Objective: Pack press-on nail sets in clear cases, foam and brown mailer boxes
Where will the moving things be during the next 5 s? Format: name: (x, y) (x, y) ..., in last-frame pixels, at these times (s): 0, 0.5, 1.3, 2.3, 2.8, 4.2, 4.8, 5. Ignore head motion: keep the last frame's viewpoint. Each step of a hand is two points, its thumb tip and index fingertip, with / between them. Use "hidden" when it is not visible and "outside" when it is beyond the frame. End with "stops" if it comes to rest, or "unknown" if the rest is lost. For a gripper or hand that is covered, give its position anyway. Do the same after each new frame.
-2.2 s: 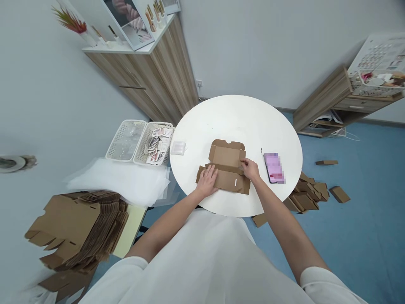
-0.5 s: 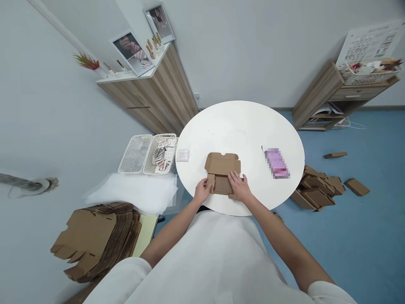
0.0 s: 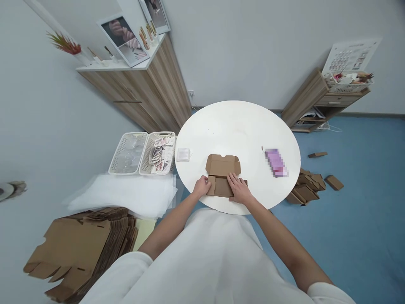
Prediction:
brown cardboard mailer box: (223, 177) (223, 178) (222, 178) (222, 178) (222, 177) (234, 163) stops
left hand: (208, 183)/(208, 181) (209, 179)/(208, 181) (210, 184)/(207, 177) (214, 202)/(212, 175) (215, 203)/(212, 175) (225, 182)/(215, 170) (183, 161)/(176, 157) (184, 161)/(180, 157)
right hand: (230, 200)/(227, 177) (230, 203)/(226, 181) (229, 202)/(225, 185) (233, 190)/(235, 187) (237, 190)/(238, 189) (253, 178)/(256, 172) (193, 160)/(196, 158) (187, 157)/(191, 154)

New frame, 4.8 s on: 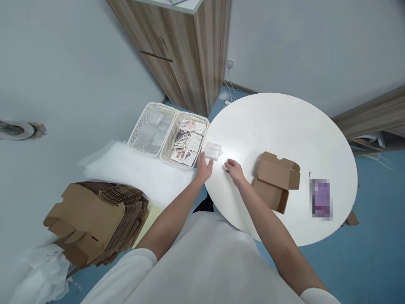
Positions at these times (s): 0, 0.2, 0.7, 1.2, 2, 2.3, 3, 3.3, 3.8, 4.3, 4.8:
brown cardboard mailer box: (275, 182) (275, 182) (275, 182) (275, 182) (274, 186) (274, 185) (274, 190) (271, 199) (266, 197) (265, 202) (262, 202)
foam-wrapped nail case: (213, 151) (214, 150) (220, 165) (262, 188) (266, 192) (266, 192) (266, 192) hidden hidden hidden hidden
left hand: (212, 159)/(204, 151) (213, 158)/(208, 150) (214, 168)/(213, 166) (253, 193)/(252, 187) (263, 191)/(256, 179) (265, 176)/(257, 172) (254, 175)/(259, 179) (262, 190)/(256, 190) (253, 204)/(245, 189) (249, 215)/(250, 193) (248, 196)/(248, 185)
right hand: (226, 163)/(227, 159) (218, 156)/(222, 152) (225, 170)/(227, 167) (267, 200)/(268, 191) (289, 196)/(287, 192) (310, 190)/(298, 182) (315, 194)/(291, 184) (301, 202)/(287, 196) (278, 211)/(285, 202) (271, 223)/(279, 208) (286, 212)/(277, 208)

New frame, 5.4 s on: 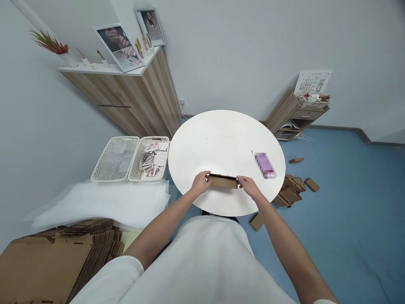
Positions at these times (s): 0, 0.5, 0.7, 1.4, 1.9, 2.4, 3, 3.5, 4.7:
brown cardboard mailer box: (223, 182) (223, 181) (223, 180) (222, 177) (223, 178) (222, 180) (227, 182) (228, 186) (330, 191)
left hand: (212, 181)/(211, 174) (211, 177)/(211, 172) (211, 176)/(212, 172) (210, 180)/(211, 171) (212, 180)/(213, 172) (210, 180)/(209, 178) (216, 191)/(214, 184) (219, 187)/(215, 178) (321, 196)/(309, 181)
right hand: (238, 176)/(236, 183) (239, 175)/(238, 182) (238, 173)/(238, 181) (240, 174)/(236, 172) (240, 176)/(237, 174) (238, 181)/(238, 179) (238, 190)/(240, 188) (240, 184)/(241, 180) (343, 208)/(350, 206)

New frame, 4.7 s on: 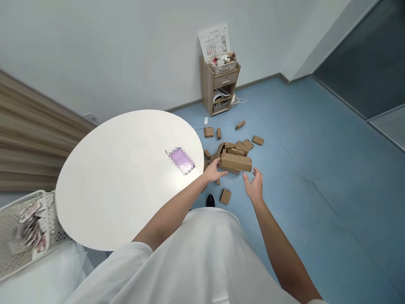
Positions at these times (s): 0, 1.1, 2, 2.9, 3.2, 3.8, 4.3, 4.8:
card of dark press-on nails: hidden hidden hidden (17, 241) (19, 238) (9, 243) (48, 240) (104, 218)
left hand: (228, 173)/(221, 159) (106, 247)/(107, 237) outside/(33, 301) (19, 246)/(13, 236) (24, 243)/(16, 235) (6, 250)/(9, 247) (35, 239)/(41, 234) (90, 218)/(98, 214)
right hand: (245, 175)/(253, 168) (127, 223)/(132, 216) (34, 275)/(46, 266) (12, 244)/(15, 234) (11, 242)/(24, 231) (6, 252)/(22, 241) (49, 239)/(63, 215) (108, 219)/(113, 202)

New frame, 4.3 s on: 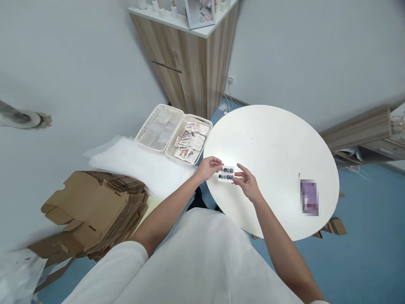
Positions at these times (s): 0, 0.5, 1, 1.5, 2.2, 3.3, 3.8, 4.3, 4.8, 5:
card of dark press-on nails: (226, 174) (256, 193) (256, 194) (258, 194) (236, 183) (216, 171) (214, 161) stops
left hand: (223, 167)/(222, 164) (253, 186)/(252, 185) (250, 196)/(247, 197) (254, 193)/(250, 194) (232, 189)/(232, 176) (210, 177)/(211, 167) (210, 169)/(209, 158) (209, 168)/(208, 158) (185, 183)/(184, 177) (176, 182)/(176, 175)
right hand: (235, 178)/(237, 164) (266, 201)/(264, 186) (268, 199)/(266, 194) (269, 195)/(264, 187) (239, 193)/(242, 175) (218, 178)/(223, 168) (216, 169)/(223, 161) (218, 169)/(224, 162) (210, 176)/(209, 176) (199, 168)/(199, 168)

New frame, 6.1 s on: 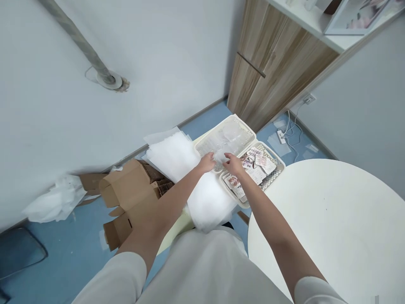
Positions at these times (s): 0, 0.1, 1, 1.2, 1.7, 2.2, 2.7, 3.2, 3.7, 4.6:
clear plastic case: (220, 157) (219, 157) (219, 161) (220, 169) (231, 221) (281, 292) outside outside outside outside
left hand: (216, 163)/(214, 153) (216, 163)/(214, 153) (218, 161)/(218, 154) (216, 170)/(218, 163) (224, 223)/(226, 213) (282, 283)/(283, 259) outside outside outside outside
right hand: (224, 164)/(223, 155) (223, 165)/(222, 155) (227, 164)/(224, 157) (227, 174)/(224, 165) (233, 238)/(245, 213) outside/(299, 299) outside outside outside outside

